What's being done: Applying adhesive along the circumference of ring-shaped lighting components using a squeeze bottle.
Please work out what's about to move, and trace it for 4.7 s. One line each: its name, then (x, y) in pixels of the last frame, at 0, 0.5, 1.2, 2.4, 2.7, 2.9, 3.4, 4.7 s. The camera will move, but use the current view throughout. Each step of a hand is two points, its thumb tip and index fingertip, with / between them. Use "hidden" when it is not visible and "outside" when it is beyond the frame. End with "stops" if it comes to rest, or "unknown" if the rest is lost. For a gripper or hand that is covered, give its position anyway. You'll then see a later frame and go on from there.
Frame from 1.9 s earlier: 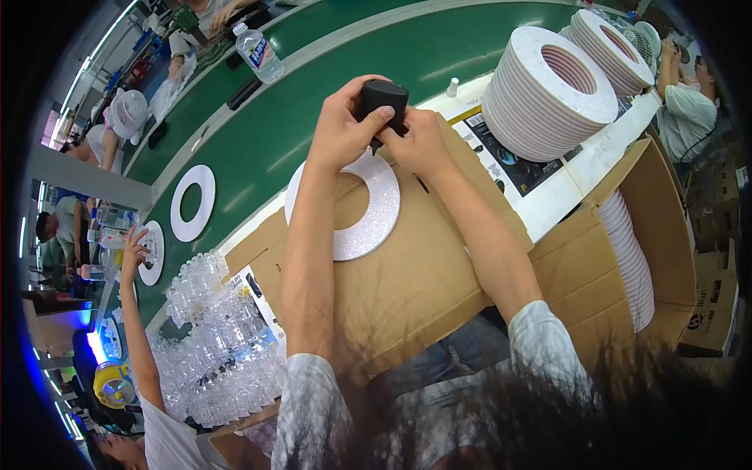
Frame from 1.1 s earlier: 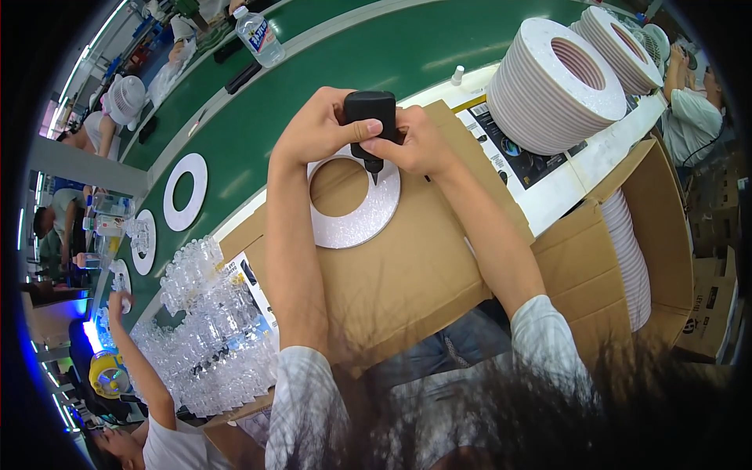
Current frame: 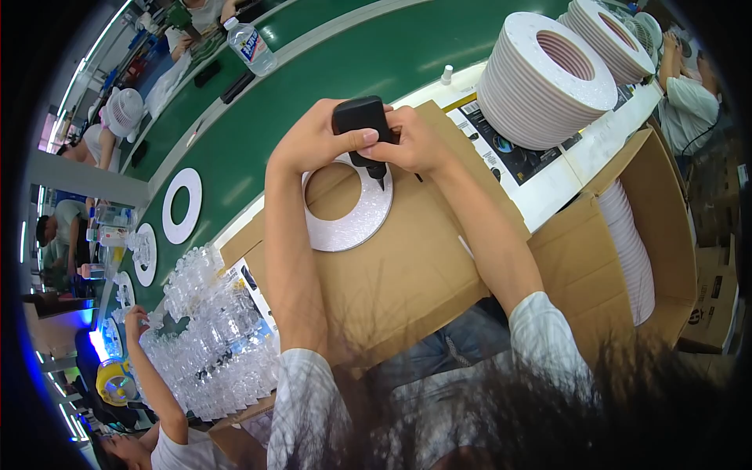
black glue squeeze bottle: (363, 132) (362, 137) (360, 139) (343, 157) (341, 160) (340, 161) (342, 167) (370, 115)
left hand: (379, 137)/(384, 115) (376, 144)/(380, 124) (374, 146)/(377, 128) (348, 161)/(344, 139) (348, 165)/(347, 138) (350, 167)/(346, 144) (353, 172)/(337, 170) (308, 184)/(284, 180)
right hand: (366, 150)/(362, 143) (366, 157)/(362, 152) (364, 158)/(361, 154) (340, 179)/(336, 170) (341, 182)/(333, 170) (341, 184)/(335, 173) (347, 188)/(344, 183) (368, 120)/(350, 118)

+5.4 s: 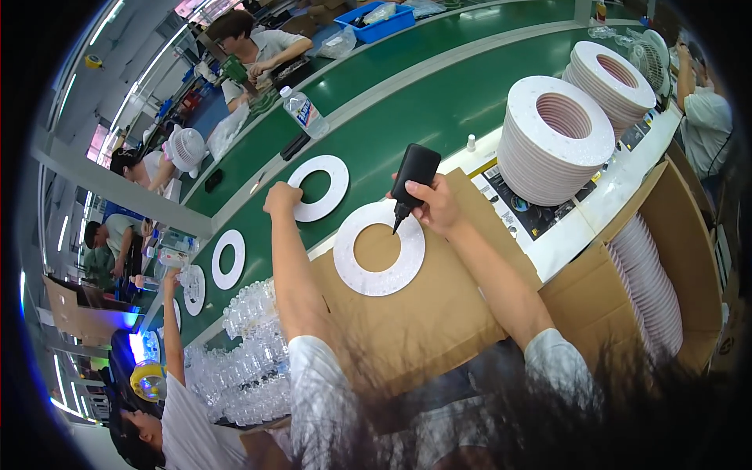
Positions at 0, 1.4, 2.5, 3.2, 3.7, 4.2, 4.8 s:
black glue squeeze bottle: (414, 179) (434, 177) (432, 175) (380, 247) (381, 250) (382, 250) (378, 261)
flat white ring: (317, 188) (296, 221) stops
flat white ring: (378, 248) (383, 263) (389, 261) stops
left hand: (302, 191)/(288, 190) (391, 198)/(378, 204) (364, 192)/(354, 200) (394, 211)/(381, 218) (386, 221)/(377, 223) (393, 223)/(382, 223) (385, 229)/(375, 232)
right hand: (412, 183)/(401, 177) (456, 153)/(422, 151) (446, 152)/(415, 167) (370, 256)/(367, 241) (372, 259)/(372, 252) (372, 257)/(373, 247) (368, 268)/(364, 253)

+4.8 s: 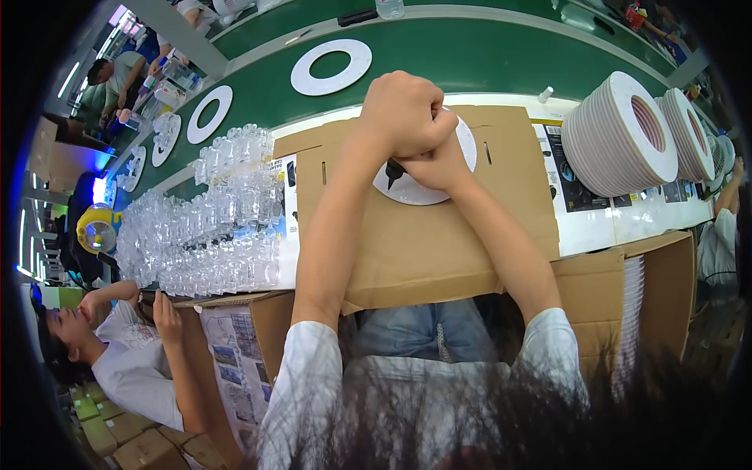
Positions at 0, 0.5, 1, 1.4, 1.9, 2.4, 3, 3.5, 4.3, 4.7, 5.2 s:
black glue squeeze bottle: (409, 148) (408, 151) (427, 153) (424, 154) (425, 155) (435, 146) (433, 148) (436, 142) (461, 130) (463, 130) (471, 126)
left hand: (436, 116)/(421, 115) (433, 118)/(420, 119) (450, 114)/(431, 121) (444, 115)/(427, 122) (445, 117)/(429, 122) (458, 118)/(440, 120) (449, 119)/(434, 122) (457, 113)/(444, 115) (485, 101)/(470, 103) (485, 102)/(470, 104) (498, 103)/(481, 103)
right hand: (392, 152)/(395, 133) (392, 157)/(395, 138) (416, 163)/(410, 127) (414, 162)/(405, 131) (414, 162)/(407, 133) (419, 155)/(424, 139) (422, 160)/(429, 151) (423, 153)/(431, 142) (445, 139)/(453, 102) (449, 141)/(451, 111) (454, 139)/(468, 108)

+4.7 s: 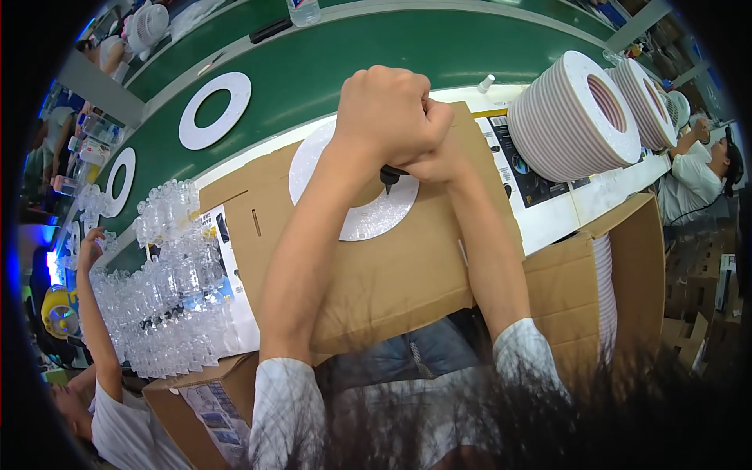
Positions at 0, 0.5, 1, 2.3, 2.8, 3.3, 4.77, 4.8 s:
black glue squeeze bottle: (401, 145) (409, 140) (408, 142) (414, 146) (408, 155) (405, 155) (419, 116) (419, 116)
left hand: (422, 108)/(405, 113) (439, 109)/(418, 111) (433, 109)/(413, 111) (429, 106)/(415, 114) (428, 104)/(411, 115) (427, 104)/(408, 116) (449, 104)/(432, 100) (450, 105)/(433, 99)
right hand: (386, 158)/(383, 124) (391, 157)/(402, 118) (391, 154)/(400, 134) (406, 156)/(411, 140) (395, 160)/(390, 130) (392, 163)/(384, 128) (395, 131)/(406, 120) (394, 130)/(406, 119)

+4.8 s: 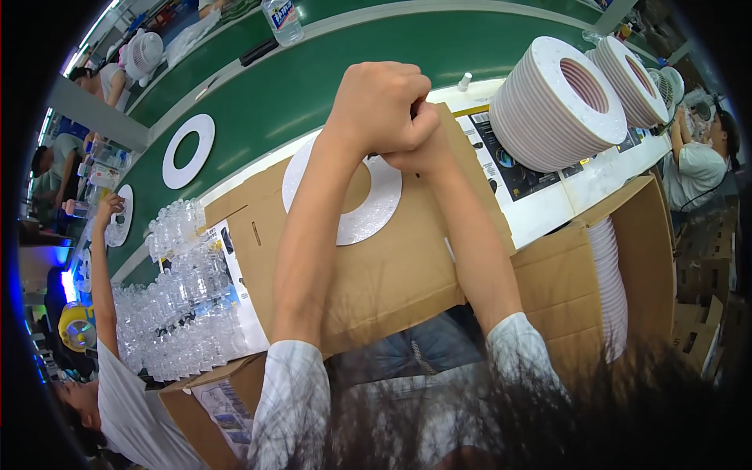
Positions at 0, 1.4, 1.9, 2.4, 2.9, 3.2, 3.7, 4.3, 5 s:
black glue squeeze bottle: (396, 122) (402, 119) (402, 117) (407, 117) (406, 117) (406, 119) (407, 114) (453, 89) hidden
flat white ring: (342, 186) (342, 186) (342, 186) (342, 186) (342, 186) (342, 186) (342, 186) (343, 178) (242, 108)
left hand: (421, 109)/(404, 105) (422, 101)/(402, 106) (418, 101)/(401, 103) (426, 102)/(407, 104) (424, 102)/(408, 102) (423, 103)/(407, 103) (427, 100)/(412, 97) (313, 164)/(296, 142) (539, 128)/(592, 76)
right hand: (376, 138)/(386, 126) (383, 133)/(392, 120) (387, 135)/(396, 121) (387, 134)/(398, 120) (394, 140)/(402, 128) (395, 140)/(402, 129) (391, 135)/(398, 121) (457, 78)/(441, 69) (424, 75)/(410, 70)

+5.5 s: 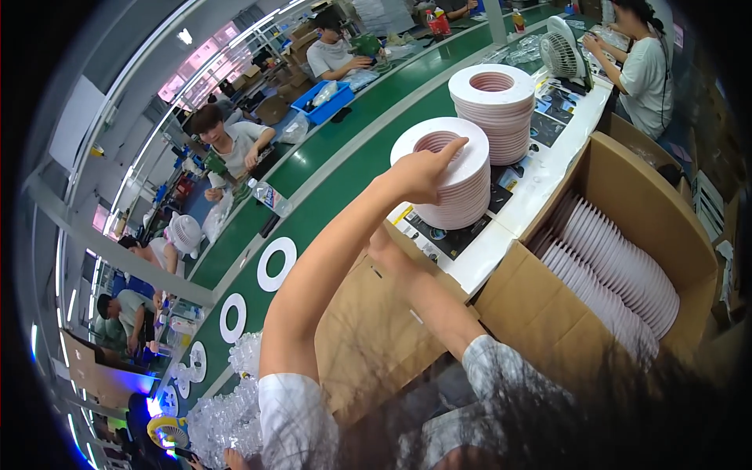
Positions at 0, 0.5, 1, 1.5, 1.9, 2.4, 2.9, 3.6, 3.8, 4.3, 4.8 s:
black glue squeeze bottle: hidden (381, 208) (370, 210) (370, 216) (376, 208) (365, 222) (362, 252) (355, 262) (354, 262) (354, 263) (353, 270)
small stack of white rings: (441, 153) (325, 199) (324, 313) (332, 311) (337, 312) (334, 309) (334, 317) stops
left hand: (434, 201)/(464, 140) (331, 260)/(336, 187) (346, 352)/(332, 300) (327, 299)/(318, 262) (341, 297)/(360, 265) (324, 301)/(317, 263) (316, 260)/(309, 262) (327, 260)/(330, 252) (315, 260)/(318, 259) (333, 271)/(337, 246) (352, 287)/(341, 245)
right hand: (358, 205)/(351, 211) (364, 201)/(360, 204) (367, 201)/(359, 200) (374, 204)/(360, 193) (390, 190)/(368, 184) (379, 197)/(363, 194) (368, 207)/(360, 235) (351, 226)/(351, 250) (350, 229)/(350, 251) (347, 224)/(346, 250) (346, 232)/(346, 260)

